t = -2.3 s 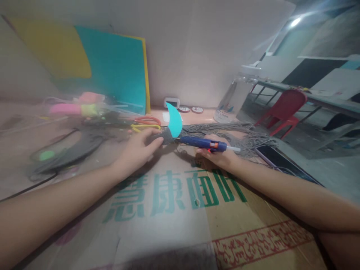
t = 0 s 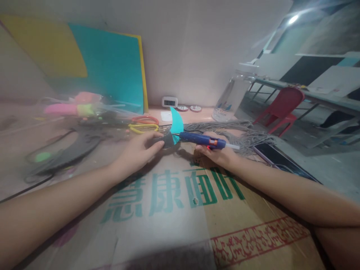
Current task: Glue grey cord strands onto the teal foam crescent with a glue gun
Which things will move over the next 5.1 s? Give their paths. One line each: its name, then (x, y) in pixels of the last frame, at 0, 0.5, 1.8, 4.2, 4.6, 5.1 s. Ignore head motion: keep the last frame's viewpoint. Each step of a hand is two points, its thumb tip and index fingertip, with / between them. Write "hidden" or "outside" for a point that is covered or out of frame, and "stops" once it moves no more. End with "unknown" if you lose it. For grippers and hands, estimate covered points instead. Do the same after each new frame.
teal foam crescent partly wrapped in grey cord: (175, 131) (176, 131) (177, 132) (184, 145) (173, 130) (171, 128)
blue hot glue gun: (204, 140) (203, 141) (204, 141) hidden (186, 108) (186, 108)
grey cord strand: hidden hidden hidden (209, 155) (209, 155) (191, 149)
left hand: (164, 143)/(166, 141) (164, 142)/(165, 140) (165, 144)/(166, 142) (168, 153)/(170, 155) (164, 141)/(164, 143) (165, 141)/(163, 138)

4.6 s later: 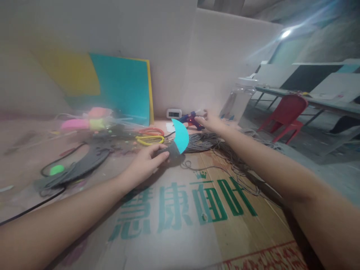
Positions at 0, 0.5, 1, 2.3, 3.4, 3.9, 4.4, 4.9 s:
teal foam crescent partly wrapped in grey cord: (179, 143) (177, 141) (176, 141) (178, 143) (175, 137) (177, 139) (186, 156) (187, 164)
grey cord strand: (188, 164) (185, 160) (181, 156) (184, 162) (181, 153) (181, 155) (184, 163) (185, 162)
left hand: (170, 154)/(170, 155) (172, 153)/(169, 150) (170, 150)/(166, 154) (170, 150)/(165, 150) (167, 148)/(164, 148) (169, 151)/(165, 152) (176, 165)/(172, 165) (177, 169)/(174, 170)
right hand: (195, 119)/(200, 114) (184, 163)/(180, 153) (184, 163)/(183, 165) (193, 162)/(191, 160) (189, 152)/(183, 146) (185, 164)/(183, 167) (189, 166)/(187, 165) (189, 162)/(188, 162)

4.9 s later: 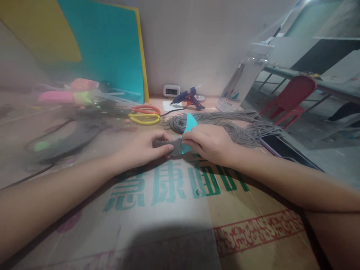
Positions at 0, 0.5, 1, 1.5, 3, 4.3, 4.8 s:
teal foam crescent partly wrapped in grey cord: (183, 143) (184, 148) (180, 145) (180, 142) (179, 139) (175, 141) (176, 141)
grey cord strand: (181, 140) (183, 139) (183, 137) (183, 134) stops
left hand: (173, 147)/(170, 148) (174, 150)/(171, 151) (173, 142)/(173, 127) (171, 147)/(176, 133) (161, 128)/(159, 129) unknown
right hand: (186, 140)/(185, 140) (187, 137)/(186, 138) (188, 135)/(185, 136) (186, 131)/(185, 133) (186, 131)/(185, 133) (187, 130)/(187, 133) (189, 129)/(187, 126)

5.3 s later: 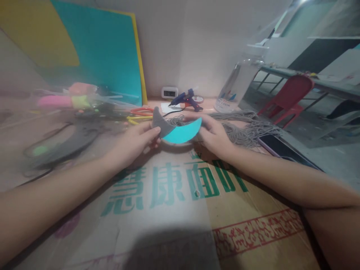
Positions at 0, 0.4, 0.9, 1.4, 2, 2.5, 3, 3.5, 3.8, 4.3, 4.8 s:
teal foam crescent partly wrapped in grey cord: (175, 133) (174, 126) (179, 133) (176, 138) (176, 138) (176, 138) (176, 138) (177, 136) (176, 138) (176, 136) (178, 131)
left hand: (162, 130)/(160, 136) (167, 137)/(168, 140) (171, 142)/(168, 144) (172, 146)/(165, 150) (171, 142)/(166, 149) (175, 151)/(166, 156) (174, 151)/(168, 155) (174, 153)/(166, 155) (174, 154)/(164, 158) (174, 152)/(167, 154) (164, 134)/(163, 135)
right hand: (196, 128)/(186, 121) (187, 129)/(187, 128) (183, 136)/(189, 146) (180, 141)/(189, 151) (180, 142)/(188, 150) (181, 141)/(189, 150) (179, 145)/(186, 152) (180, 143)/(186, 151) (179, 145)/(186, 152) (179, 144)/(186, 152) (181, 139)/(185, 148)

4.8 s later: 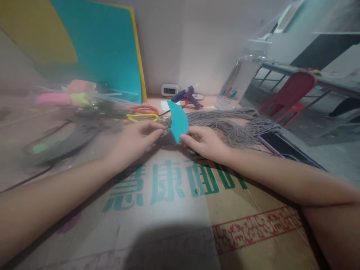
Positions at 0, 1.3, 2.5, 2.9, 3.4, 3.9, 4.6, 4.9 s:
left hand: (164, 131)/(163, 132) (159, 129)/(159, 127) (163, 133)/(165, 135) (174, 145)/(168, 146) (173, 146)/(170, 148) (171, 141)/(168, 145) (171, 140)/(166, 142) (172, 144)/(167, 149)
right hand: (181, 137)/(185, 146) (180, 137)/(186, 146) (181, 137)/(186, 145) (180, 138)/(187, 148) (178, 146)/(183, 151) (178, 146)/(182, 151) (180, 139)/(185, 147) (178, 145)/(180, 150)

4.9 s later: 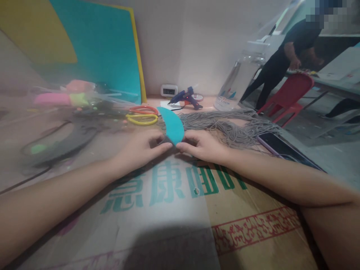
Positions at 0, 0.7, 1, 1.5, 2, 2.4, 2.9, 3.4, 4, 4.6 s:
left hand: (172, 144)/(166, 150) (172, 144)/(165, 151) (173, 145)/(166, 151) (172, 145)/(165, 152) (171, 142)/(165, 149) (171, 141)/(165, 149) (172, 143)/(164, 150) (174, 144)/(168, 139) (171, 152)/(164, 149) (172, 149)/(166, 137)
right hand: (177, 146)/(179, 150) (175, 150)/(173, 149) (176, 148)/(176, 149) (176, 149)/(177, 150) (177, 146)/(180, 150) (177, 146)/(179, 151) (175, 151)/(175, 152) (178, 138)/(181, 148) stops

